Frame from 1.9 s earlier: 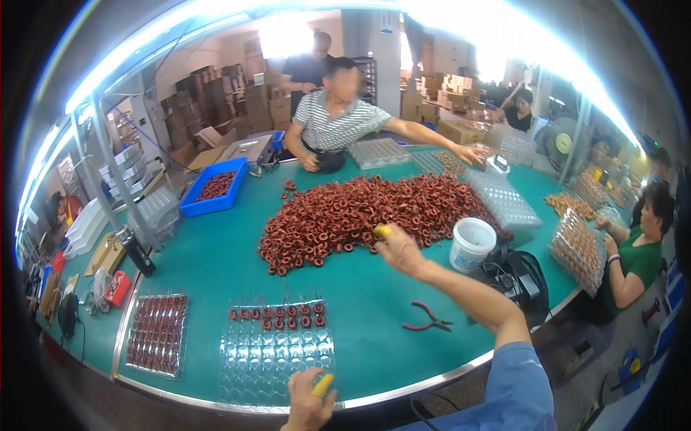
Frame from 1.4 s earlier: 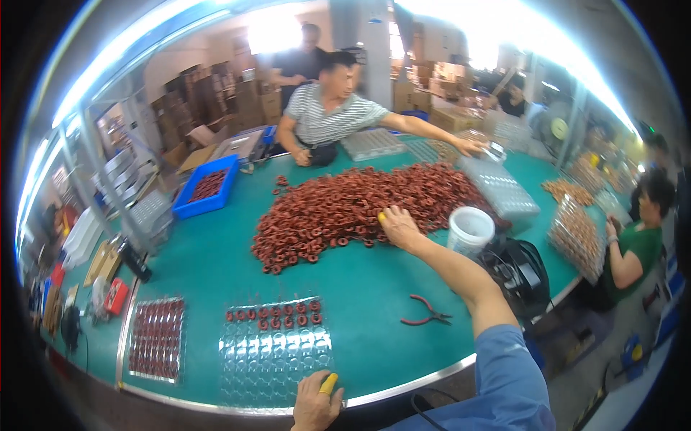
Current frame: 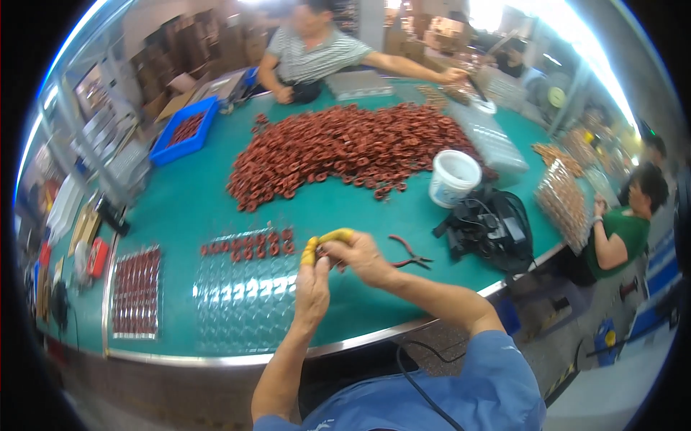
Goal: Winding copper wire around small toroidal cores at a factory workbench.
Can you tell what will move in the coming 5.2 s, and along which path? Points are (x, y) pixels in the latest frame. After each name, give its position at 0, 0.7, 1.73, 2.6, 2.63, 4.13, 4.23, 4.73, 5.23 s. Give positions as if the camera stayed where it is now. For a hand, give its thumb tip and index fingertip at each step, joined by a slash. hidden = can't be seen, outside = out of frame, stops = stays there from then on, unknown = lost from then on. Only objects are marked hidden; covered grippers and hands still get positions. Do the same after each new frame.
red wire-wound toroidal coil: (323, 253) (311, 263) (303, 270) (318, 253) (317, 254) (297, 252) (292, 253) (298, 250) (294, 259)
left hand: (322, 257)/(316, 240) (307, 258)/(319, 255) (311, 275)/(306, 261) (312, 253)/(324, 252) (312, 253)/(324, 252) (298, 253)/(304, 242) (297, 252)/(299, 239) (302, 254)/(300, 241) (301, 261)/(300, 247)
right hand: (328, 243)/(321, 243) (333, 240)/(329, 217) (310, 256)/(310, 257) (320, 243)/(322, 239) (320, 243)/(323, 238) (328, 234)/(314, 235) (328, 234)/(314, 234) (327, 235)/(322, 249) (319, 244)/(315, 250)

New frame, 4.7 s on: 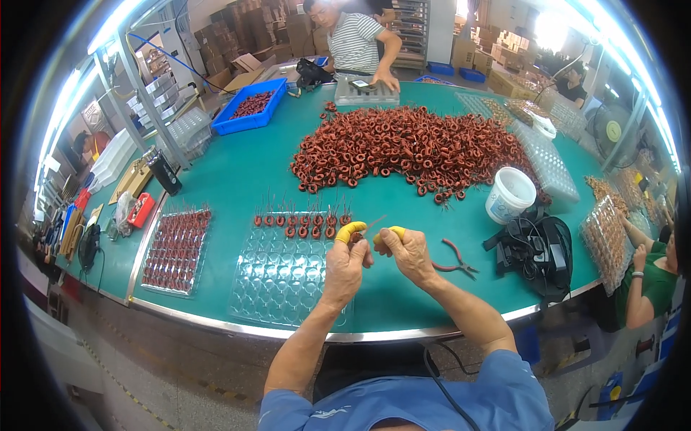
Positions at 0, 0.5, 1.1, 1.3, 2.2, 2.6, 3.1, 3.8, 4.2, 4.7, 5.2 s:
red wire-wound toroidal coil: (356, 236) (351, 243) (348, 251) (357, 257) (365, 242) (365, 253) (364, 253) (368, 244) stops
left hand: (360, 240)/(359, 228) (359, 246)/(360, 233) (354, 250)/(359, 246) (354, 246)/(367, 253) (367, 241)/(363, 234) (368, 261)/(364, 248) (354, 276)/(357, 264) (383, 252)/(370, 237) (381, 242)/(381, 233) (375, 239)/(380, 230) (376, 239)/(382, 240)
right hand: (388, 226)/(379, 240) (379, 234)/(372, 239) (375, 235)/(370, 238) (373, 240)/(372, 243) (377, 237)/(373, 248) (375, 242)/(375, 253) (370, 250)/(368, 263) (386, 232)/(384, 243) (390, 227)/(387, 238) (385, 230)/(376, 223) (385, 232)/(378, 228)

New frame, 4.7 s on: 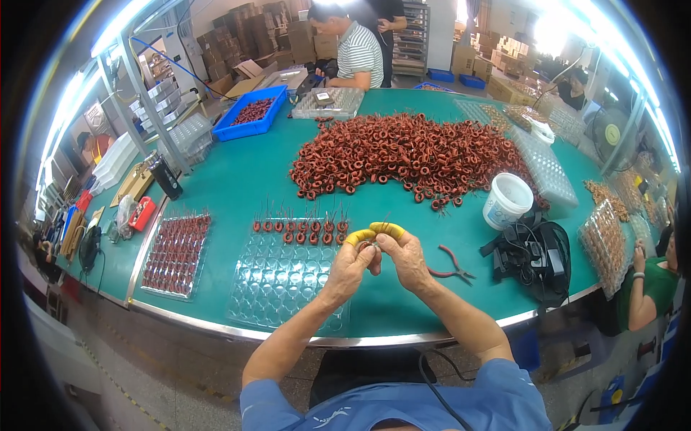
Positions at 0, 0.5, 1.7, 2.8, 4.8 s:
red wire-wound toroidal coil: (366, 246) (368, 247) (292, 251) (351, 275) (354, 278)
left hand: (371, 245)/(375, 236) (372, 245)/(378, 246) (294, 248)/(298, 246) (348, 269)/(355, 270) (357, 275)/(361, 276)
right hand: (380, 236)/(372, 229) (380, 238)/(374, 234) (370, 249)/(363, 254) (357, 268)/(359, 255) (387, 235)/(372, 247)

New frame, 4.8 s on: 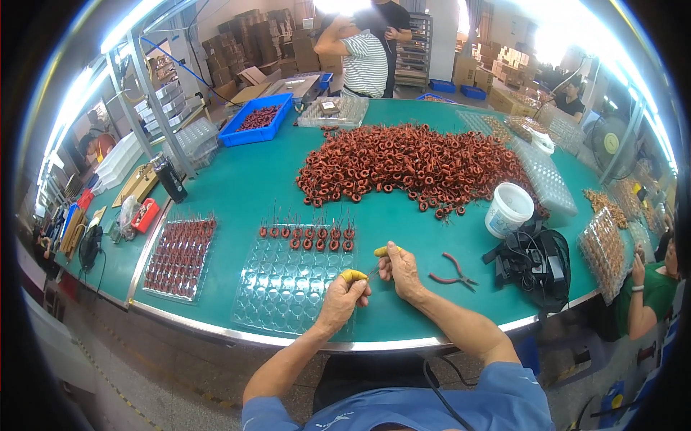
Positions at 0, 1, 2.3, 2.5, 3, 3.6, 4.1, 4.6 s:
red wire-wound toroidal coil: (361, 283) (351, 277) (278, 241) stops
left hand: (364, 281)/(368, 282) (353, 275)/(358, 275) (279, 238)/(276, 233) (288, 268)/(284, 256) (316, 317)/(310, 304) (314, 315)/(311, 305) (311, 313)/(308, 304) (307, 315)/(305, 305)
right hand: (392, 242)/(377, 254) (380, 251)/(368, 255) (384, 245)/(375, 255) (383, 246)/(374, 255) unknown

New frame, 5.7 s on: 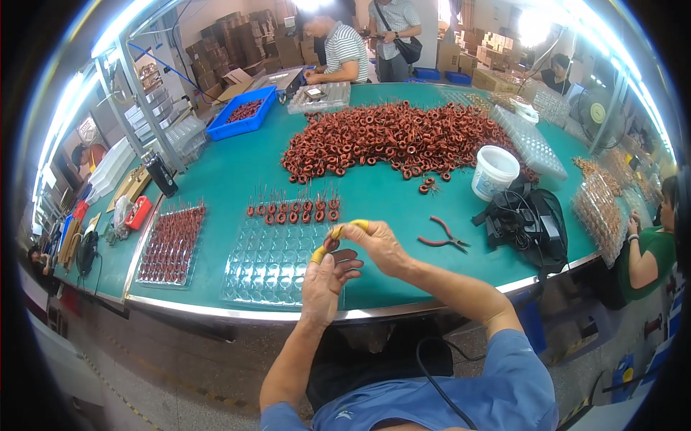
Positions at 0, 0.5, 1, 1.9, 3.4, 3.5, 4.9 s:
red wire-wound toroidal coil: (331, 244) (335, 254) (345, 255) (352, 234) (343, 224) (344, 225) (350, 233)
left hand: (327, 255)/(337, 242) (338, 253)/(347, 259) (341, 249)/(355, 252) (353, 234)/(360, 230) (351, 223)/(350, 210) (354, 225)/(353, 213) (349, 231)/(358, 231)
right hand: (347, 226)/(333, 234) (345, 255)/(341, 217) (349, 249)/(348, 243) (358, 224)/(356, 220) (364, 212)/(355, 217) (365, 211)/(356, 218) (359, 220)/(356, 217)

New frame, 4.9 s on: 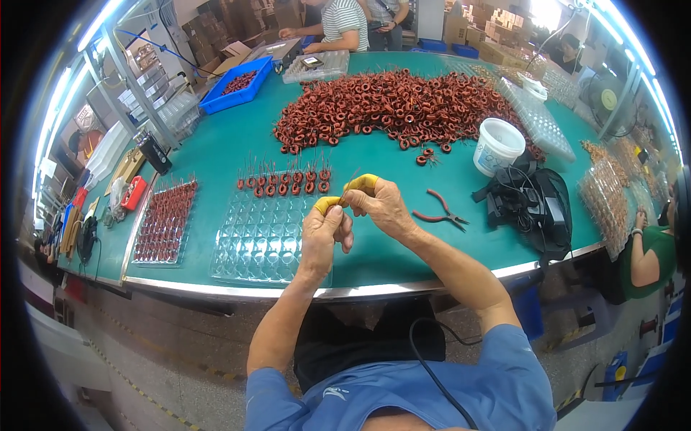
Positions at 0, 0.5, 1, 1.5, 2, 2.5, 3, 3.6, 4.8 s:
red wire-wound toroidal coil: (338, 207) (338, 213) (331, 202) (334, 203) (334, 217) (325, 206) (327, 209) (322, 202) (292, 221)
left hand: (336, 205)/(346, 204) (336, 208)/(347, 212) (333, 198)/(341, 200) (340, 209)/(335, 200) (330, 237)/(327, 225) (337, 214)/(331, 204) (330, 208)/(335, 201) (327, 202)/(327, 196) (294, 219)/(296, 213)
right hand: (347, 192)/(345, 190) (349, 192)/(344, 196) (360, 176)/(355, 188) (347, 190)/(348, 206) (340, 215)/(342, 224) (345, 201)/(347, 209) (340, 199)/(332, 193) (342, 193)/(341, 202) (346, 190)/(335, 211)

